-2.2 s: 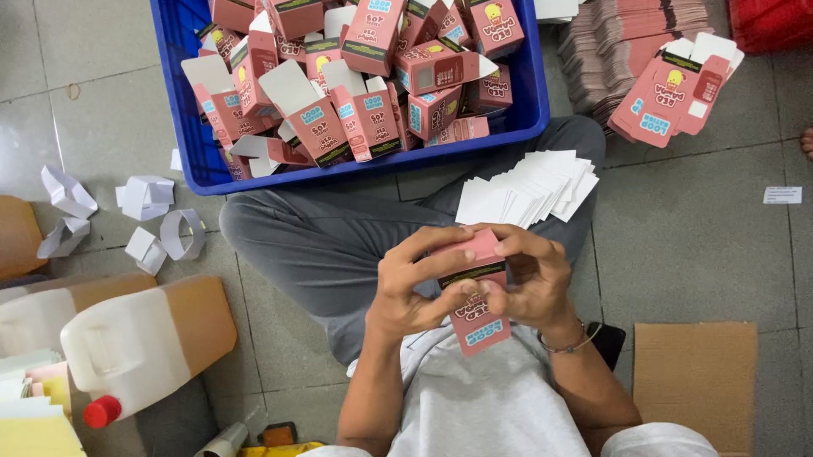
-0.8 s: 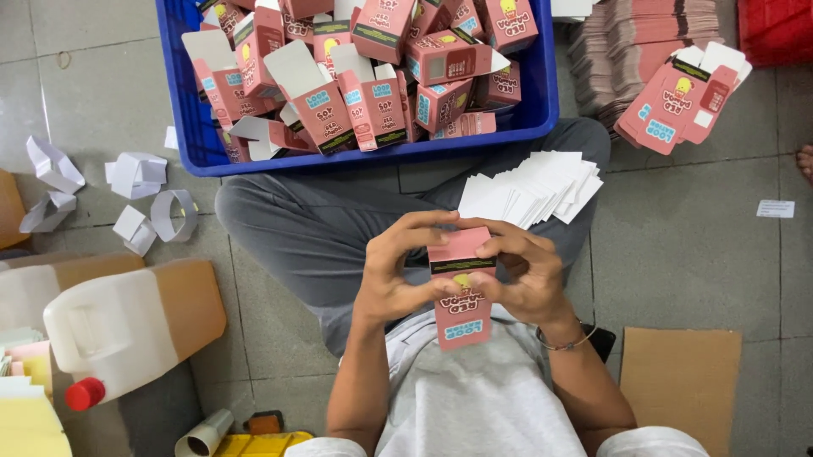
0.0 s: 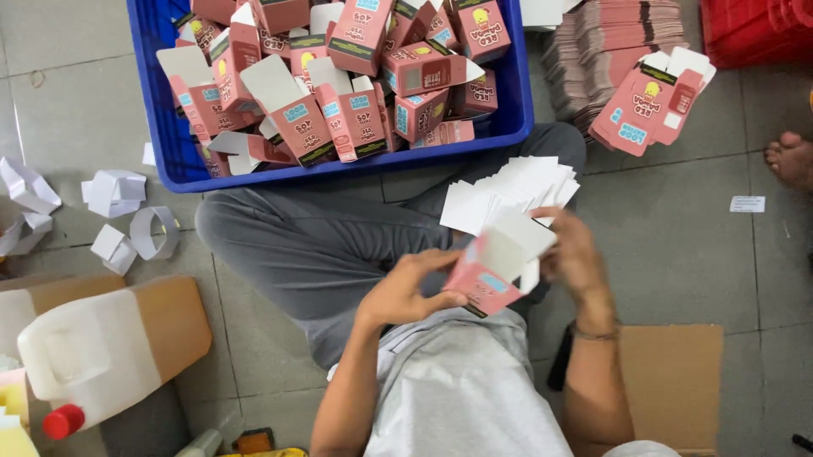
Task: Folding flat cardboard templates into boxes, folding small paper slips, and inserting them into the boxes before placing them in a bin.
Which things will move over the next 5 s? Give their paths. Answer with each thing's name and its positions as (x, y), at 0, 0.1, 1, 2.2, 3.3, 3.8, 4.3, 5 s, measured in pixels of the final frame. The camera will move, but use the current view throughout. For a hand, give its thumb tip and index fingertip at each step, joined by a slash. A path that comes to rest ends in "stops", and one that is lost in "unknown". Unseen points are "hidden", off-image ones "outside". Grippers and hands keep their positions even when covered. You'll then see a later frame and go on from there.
pink cardboard box: (493, 269) (506, 280) (513, 285) (513, 285) (513, 285) (513, 285) (517, 266) (525, 259)
white paper slip: (464, 208) (464, 208) (477, 202) (470, 264) (465, 252) (464, 249) (445, 239) (473, 267)
left hand: (463, 302)/(466, 259) (473, 291)/(482, 262) (489, 231)/(449, 187) (437, 248)/(451, 249) (445, 272)/(440, 252) (464, 272)/(445, 218) (440, 264)/(412, 205) (455, 287)/(448, 218)
right hand: (555, 219)/(537, 217) (608, 196)/(584, 202) (516, 195)/(531, 190) (492, 256)/(493, 242) (484, 281)/(487, 255) (493, 258)/(533, 212) (518, 279)/(532, 301) (478, 283)/(527, 252)

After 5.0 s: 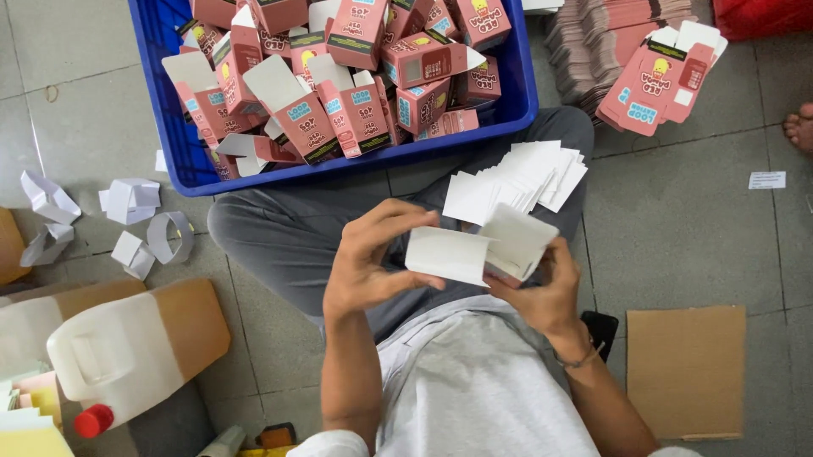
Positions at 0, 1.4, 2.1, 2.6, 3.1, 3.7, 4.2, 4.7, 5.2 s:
pink cardboard box: (513, 249) (483, 241) (483, 250) (459, 243) (211, 72) (195, 49) stops
pink cardboard box: (658, 81) (658, 81) (658, 81) (658, 81) (658, 81) (660, 80) (654, 79) (665, 79) (493, 159)
white paper slip: (446, 255) (479, 247) (479, 254) (463, 245) hidden hidden hidden hidden hidden
left hand: (445, 280)/(434, 212) (472, 297)/(501, 258) (482, 305)/(477, 272) (445, 288)/(425, 213) (220, 101)/(200, 83) (229, 85)/(220, 67) (392, 208)/(381, 185) (419, 229)/(410, 203) (459, 274)/(437, 154)
right hand: (474, 277)/(521, 244) (460, 272)/(496, 232) (454, 276)/(501, 234) (443, 284)/(471, 225) (510, 231)/(531, 200) (610, 115)/(685, 98) (630, 93)/(711, 66) (633, 86)/(713, 60) (454, 249)/(538, 146)

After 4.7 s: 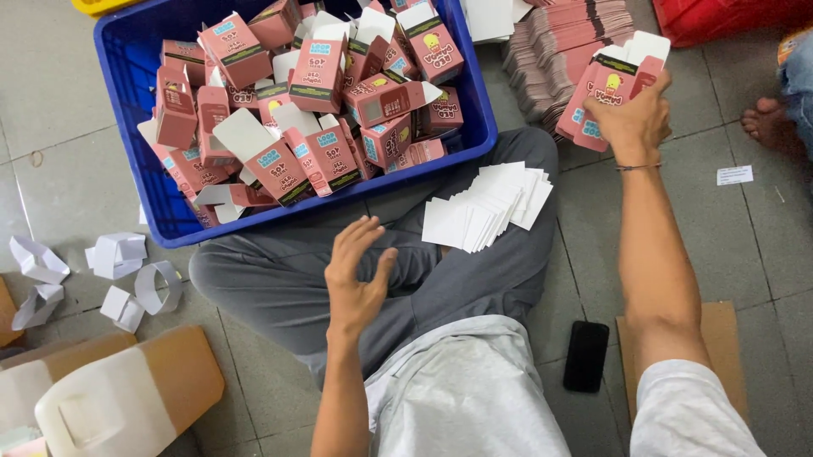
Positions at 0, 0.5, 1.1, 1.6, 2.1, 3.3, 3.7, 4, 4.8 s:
pink cardboard box: (615, 91) (442, 189) (388, 247) (386, 274) (402, 280) (405, 288) (404, 292) (397, 294) (412, 297)
left hand: (395, 254)/(383, 230) (432, 296)/(401, 184) (430, 319)/(421, 212) (421, 320)/(404, 240) (413, 306)/(369, 195) (406, 263)/(407, 252) (409, 294)/(409, 264) (401, 266)/(405, 250) (416, 290)/(422, 257)
right hand: (589, 100)/(657, 70) (427, 272)/(494, 167) (404, 313)/(443, 219) (437, 314)/(452, 222) (432, 289)/(446, 203) (434, 298)/(432, 256) (438, 292)/(453, 234) (433, 297)/(428, 241) (440, 292)/(437, 250)

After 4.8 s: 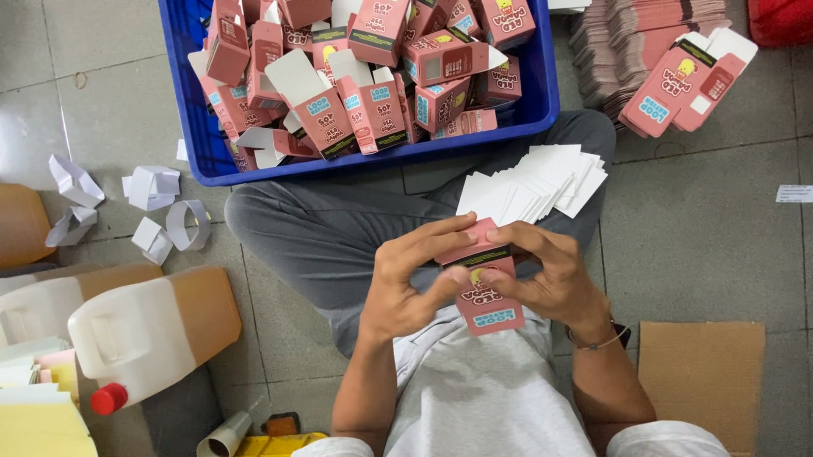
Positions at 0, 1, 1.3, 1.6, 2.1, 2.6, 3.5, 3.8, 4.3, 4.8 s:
pink cardboard box: (481, 278) (460, 283) (460, 280) (459, 283) (459, 281) (448, 279) (440, 230) (491, 241) (545, 251) (534, 258)
left hand: (468, 270)/(476, 238) (453, 257)/(444, 233) (453, 255)/(441, 244) (453, 258)/(445, 247) (463, 280)/(451, 245) (444, 254)/(443, 239) (437, 278)/(427, 223) (479, 266)/(477, 224) (497, 227)/(460, 192) (468, 211)/(461, 205)
right hand: (481, 276)/(485, 232) (472, 258)/(477, 226) (468, 256)/(472, 227) (463, 256)/(463, 231) (467, 251)/(474, 230) (469, 251)/(473, 234) (510, 214)/(488, 218) (498, 281)/(502, 226) (553, 273)/(587, 239) (577, 240)/(609, 235)

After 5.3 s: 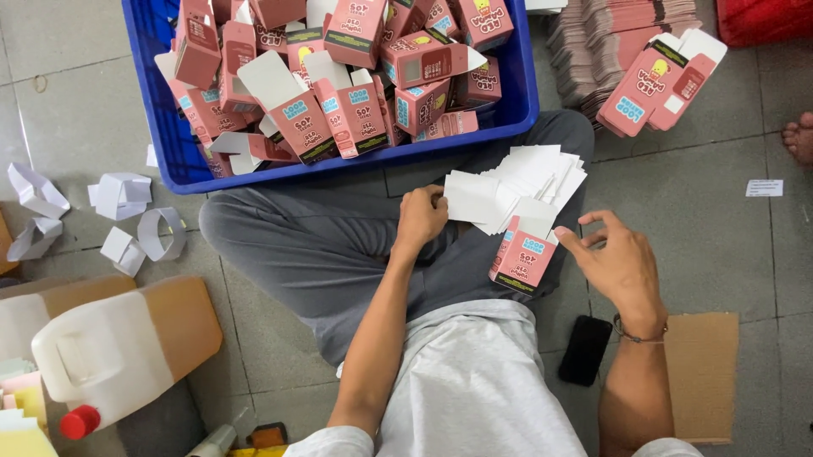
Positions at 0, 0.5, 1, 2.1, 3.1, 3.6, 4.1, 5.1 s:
white paper slip: (470, 198) (475, 203) (444, 233) (453, 261) (445, 223) (451, 237) (458, 245) (427, 235)
left hand: (442, 201)/(444, 196) (450, 210)/(451, 205) (421, 234)/(426, 204) (427, 255)/(443, 247) (424, 290)/(391, 184) (442, 267)/(434, 248) (454, 270)/(417, 260) (431, 267)/(404, 196)
right hand: (560, 229)/(584, 227) (547, 212)/(562, 206) (475, 220)/(475, 200) (466, 237)/(462, 227) (470, 259)/(474, 229) (477, 284)/(481, 243) (483, 264)/(501, 243) (512, 272)/(533, 269)

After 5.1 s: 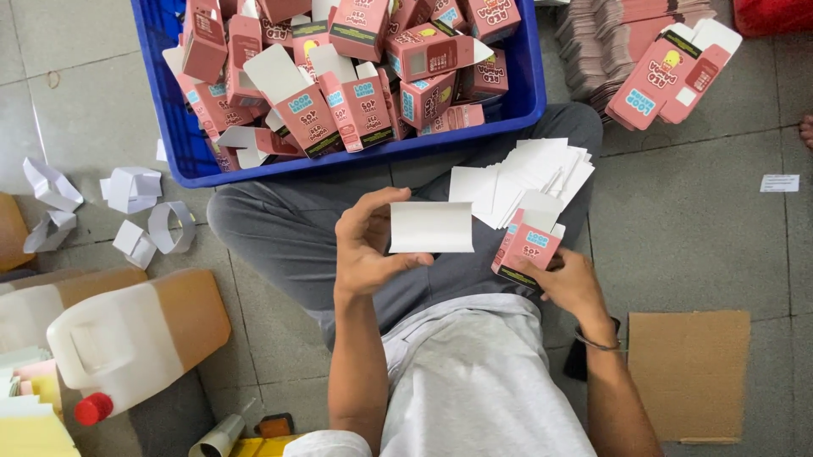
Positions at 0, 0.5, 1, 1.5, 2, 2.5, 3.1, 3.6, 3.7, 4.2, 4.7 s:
pink cardboard box: (527, 246) (536, 229) (485, 227) (479, 232) (487, 241) (485, 246) (458, 254) (465, 242) (455, 232) outside hidden
white paper slip: (431, 227) (443, 237) (458, 237) (475, 241) (483, 249) (482, 248) (466, 255) (464, 247) (458, 233) hidden hidden
left hand: (435, 259)/(409, 188) (450, 270)/(434, 190) (472, 262)/(474, 182) (476, 269)/(482, 203) (507, 303)/(479, 248) (486, 309)/(464, 254) (486, 284)/(480, 261) (457, 276)/(433, 202) (451, 271)/(427, 198) outside outside
right hand: (518, 267)/(541, 265) (500, 255)/(544, 223) (462, 251)/(505, 210) (466, 244)/(496, 212) (457, 251)/(497, 214) (454, 263)/(492, 224) (431, 271)/(470, 232) (435, 272)/(471, 237) (439, 284)/(474, 231) (517, 228)/(542, 199) (578, 198)/(597, 188)

